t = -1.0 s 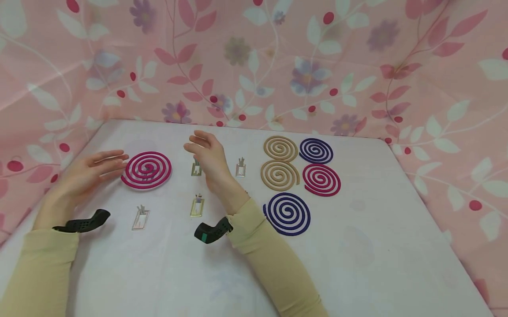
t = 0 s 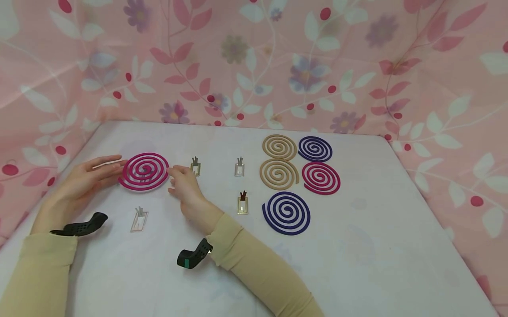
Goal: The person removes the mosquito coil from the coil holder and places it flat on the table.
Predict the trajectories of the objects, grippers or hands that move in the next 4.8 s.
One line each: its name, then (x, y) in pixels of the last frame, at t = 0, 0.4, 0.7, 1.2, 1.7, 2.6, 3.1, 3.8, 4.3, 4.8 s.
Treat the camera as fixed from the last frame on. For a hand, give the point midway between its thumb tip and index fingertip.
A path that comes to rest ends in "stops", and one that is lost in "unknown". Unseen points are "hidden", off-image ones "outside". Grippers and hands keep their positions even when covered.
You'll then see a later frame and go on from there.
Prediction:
pink spiral mosquito coil: (144, 171) (144, 171) (143, 170) (142, 168) (145, 164) (157, 157) (169, 156) (179, 155) (183, 152) (204, 159)
left hand: (116, 160) (118, 163) (118, 162) (119, 160) (121, 156) (133, 150) (143, 148) (153, 148) (155, 145) (179, 155)
right hand: (166, 166) (164, 169) (162, 168) (162, 168) (166, 163) (183, 154) (191, 150) (200, 146) (205, 143) (226, 150)

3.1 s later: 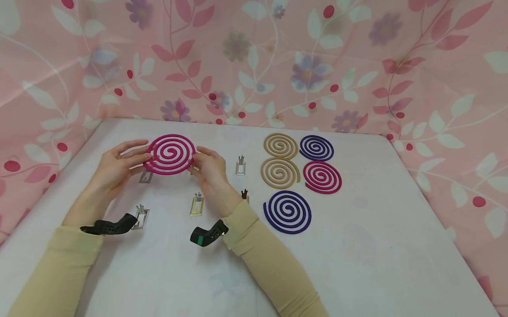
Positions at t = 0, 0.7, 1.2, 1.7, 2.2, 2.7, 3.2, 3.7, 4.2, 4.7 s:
pink spiral mosquito coil: (170, 154) (181, 153) (185, 150) (205, 157) (240, 177) (270, 185) (300, 182) (315, 179) (323, 188) (326, 200)
left hand: (144, 146) (154, 145) (156, 143) (180, 153) (214, 171) (248, 182) (278, 180) (293, 175) (301, 186) (307, 194)
right hand: (192, 148) (202, 144) (206, 141) (227, 149) (262, 170) (293, 178) (319, 175) (334, 174) (340, 180) (341, 188)

